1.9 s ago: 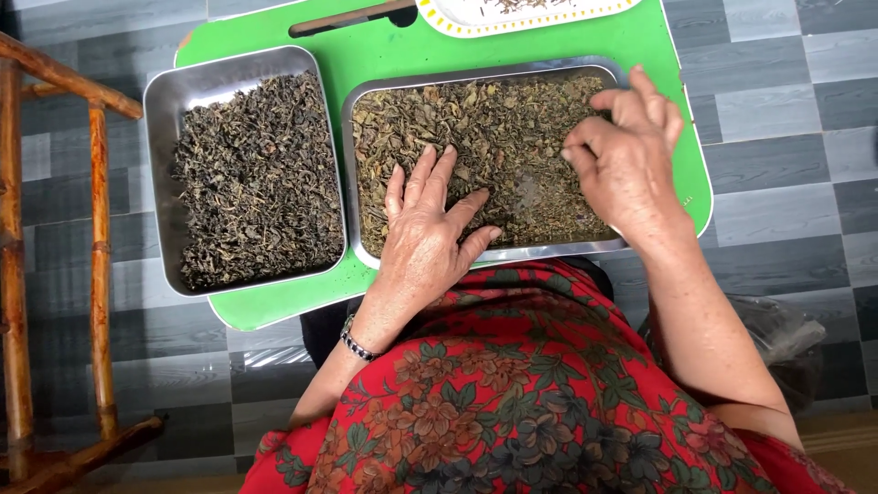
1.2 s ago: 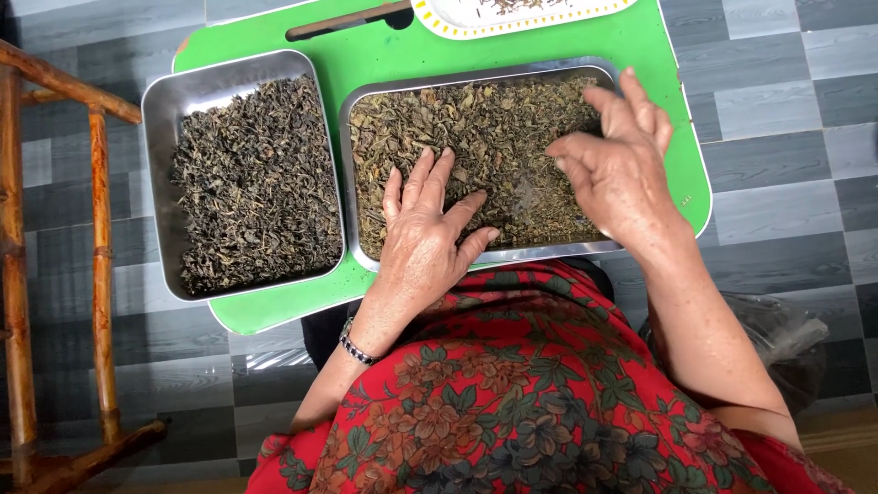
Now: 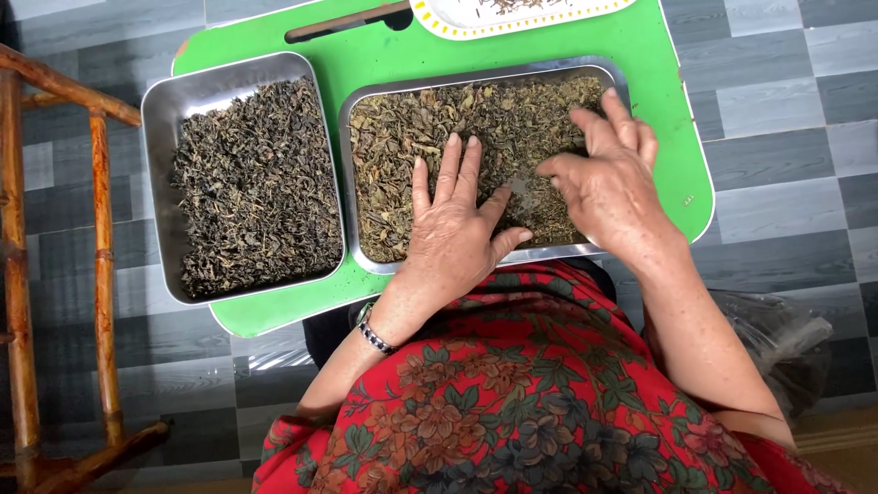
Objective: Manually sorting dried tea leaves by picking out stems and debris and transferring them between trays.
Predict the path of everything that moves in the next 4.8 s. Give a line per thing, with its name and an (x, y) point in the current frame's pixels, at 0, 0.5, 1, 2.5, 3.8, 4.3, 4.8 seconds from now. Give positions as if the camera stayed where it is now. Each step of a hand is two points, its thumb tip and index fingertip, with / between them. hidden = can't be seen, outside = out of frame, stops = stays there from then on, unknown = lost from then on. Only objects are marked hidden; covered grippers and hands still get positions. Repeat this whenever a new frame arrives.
small dried tea leaf piece: hidden hidden hidden hidden (567, 179) (551, 203) hidden
left hand: (528, 234)/(510, 185) (529, 234)/(508, 187) (528, 234)/(510, 189) (346, 164)/(349, 172) (361, 176)/(355, 166) (544, 213)/(551, 197) (432, 162)/(422, 157)
right hand: (560, 187)/(541, 180) (556, 183)/(552, 180) (563, 182)/(555, 180) (571, 188)/(568, 189) (575, 181)/(575, 178) (546, 205)/(545, 206) (568, 147)/(569, 142)

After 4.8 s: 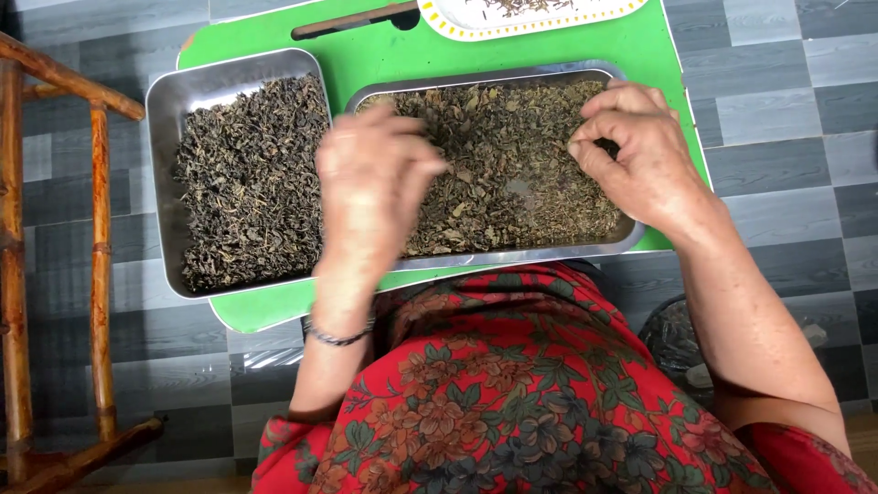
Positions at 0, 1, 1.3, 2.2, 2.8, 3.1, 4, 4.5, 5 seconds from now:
small dried tea leaf piece: hidden hidden hidden hidden hidden (553, 163) (553, 172) (543, 173) (272, 171)
left hand: (441, 161)/(430, 156) (324, 165)/(309, 154) (409, 179)/(400, 166) (434, 190)/(430, 178) (487, 196)/(485, 188) (496, 197)/(493, 182) (524, 197)/(521, 179) (543, 183)/(539, 173) (272, 168)/(262, 170)
right hand: (573, 150)/(574, 145) (568, 171)/(557, 163) (554, 182)/(549, 188) (560, 184)/(556, 178) (580, 161)/(581, 167) (556, 170)/(558, 161) (563, 172)/(558, 174) (543, 172)/(533, 171) (568, 182)/(564, 171)

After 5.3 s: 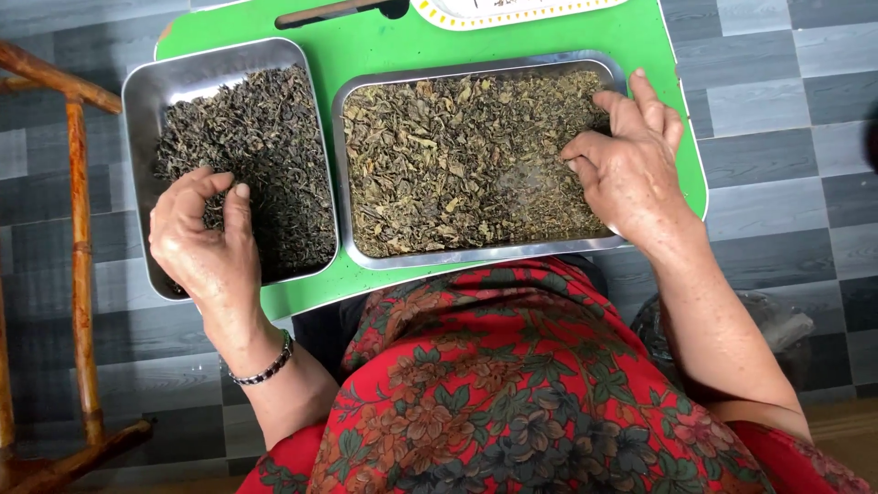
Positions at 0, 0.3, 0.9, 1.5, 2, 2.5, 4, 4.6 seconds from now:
left hand: (238, 183)/(230, 180) (239, 184)/(227, 176) (264, 183)/(252, 173) (309, 179)/(298, 169) (511, 192)/(510, 178) (534, 171)/(535, 163) (493, 168)/(499, 160) (552, 180)/(553, 155)
right hand: (580, 164)/(568, 161) (573, 164)/(562, 167) (565, 175)/(545, 170) (552, 169)/(558, 165) (575, 149)/(568, 160) (584, 154)/(590, 151) (551, 188)/(546, 180) (561, 166)/(549, 163)

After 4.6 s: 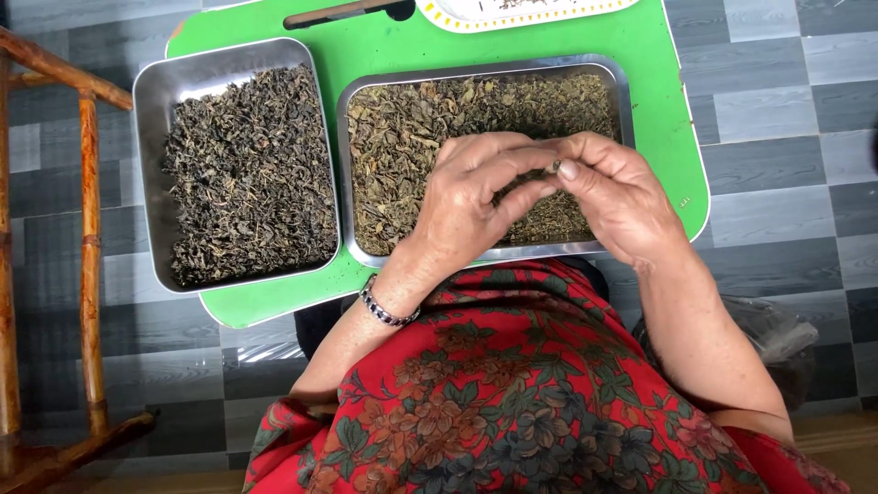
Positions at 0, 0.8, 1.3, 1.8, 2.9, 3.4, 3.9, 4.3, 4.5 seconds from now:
small dried tea leaf piece: (556, 166) (548, 172) (284, 168) (212, 189) hidden hidden hidden hidden hidden
left hand: (551, 182)/(553, 158) (543, 175)/(546, 165) (279, 166)/(275, 175) (209, 195)/(208, 191) (218, 193)/(210, 184) (221, 194)/(212, 186) (223, 196)/(216, 189) (218, 194)/(215, 187) (234, 186)/(231, 183)
right hand: (562, 168)/(550, 165) (549, 165)/(547, 178) (579, 179)/(566, 173) (579, 168)/(557, 155) (544, 161)/(534, 157) (541, 173)/(541, 176) (526, 170)/(529, 170) (544, 158)/(555, 155) (547, 170)/(542, 161)

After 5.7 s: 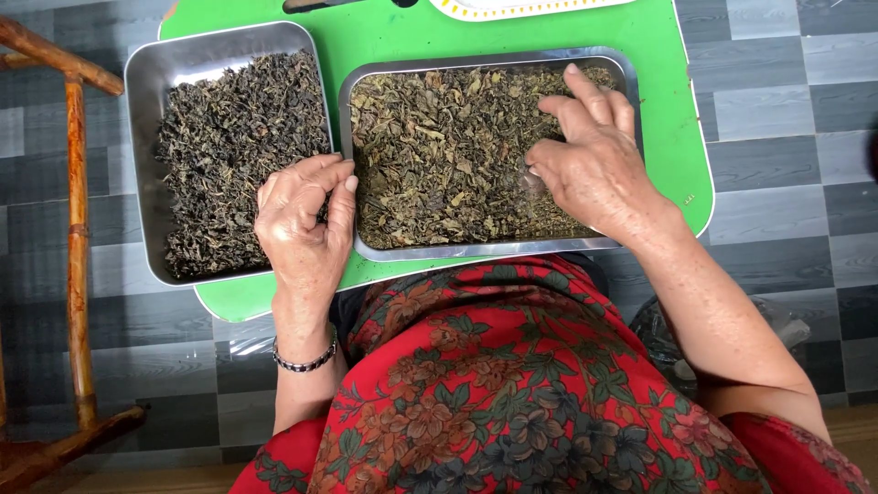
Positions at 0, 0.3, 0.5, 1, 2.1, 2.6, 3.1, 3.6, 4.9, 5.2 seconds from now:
left hand: (348, 174)/(349, 168) (349, 175)/(351, 168) (353, 174)/(353, 168) (431, 182)/(429, 172) (539, 189)/(566, 175) (541, 162)/(533, 127) (541, 176)/(542, 165) (534, 166)/(532, 166) (553, 181)/(565, 175) (558, 184)/(556, 182)
right hand: (547, 163)/(547, 178) (541, 163)/(543, 172) (539, 166)/(540, 172) (558, 157)/(551, 160) (581, 178)/(579, 165) (583, 180)/(580, 165) (578, 182)/(578, 168) (578, 185)/(579, 172) (556, 205)/(556, 189) (568, 203)/(570, 189)

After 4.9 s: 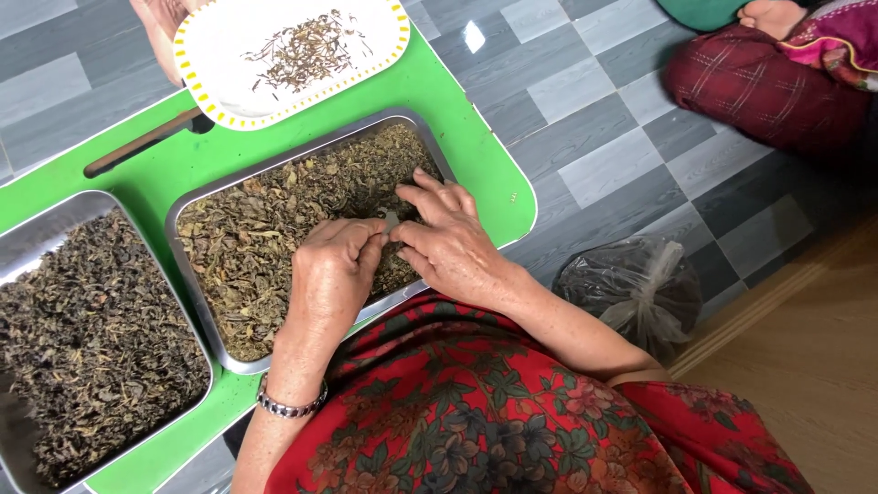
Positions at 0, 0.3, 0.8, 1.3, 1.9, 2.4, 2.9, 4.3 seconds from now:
small dried tea leaf piece: (386, 232) (383, 238) (54, 339) hidden hidden hidden hidden hidden
left hand: (381, 237)/(388, 229) (382, 240)/(378, 241) (62, 333)/(37, 348) (107, 300)/(84, 288) (416, 250)/(409, 223) (404, 235)/(402, 225) (402, 230)/(398, 225) (357, 248)/(362, 250)
right hand: (403, 251)/(396, 239) (412, 246)/(405, 234) (418, 239)/(411, 225) (422, 223)/(417, 212) (425, 223)/(421, 207) (423, 223)/(418, 211) (424, 223)/(420, 212) (414, 210)/(418, 204)

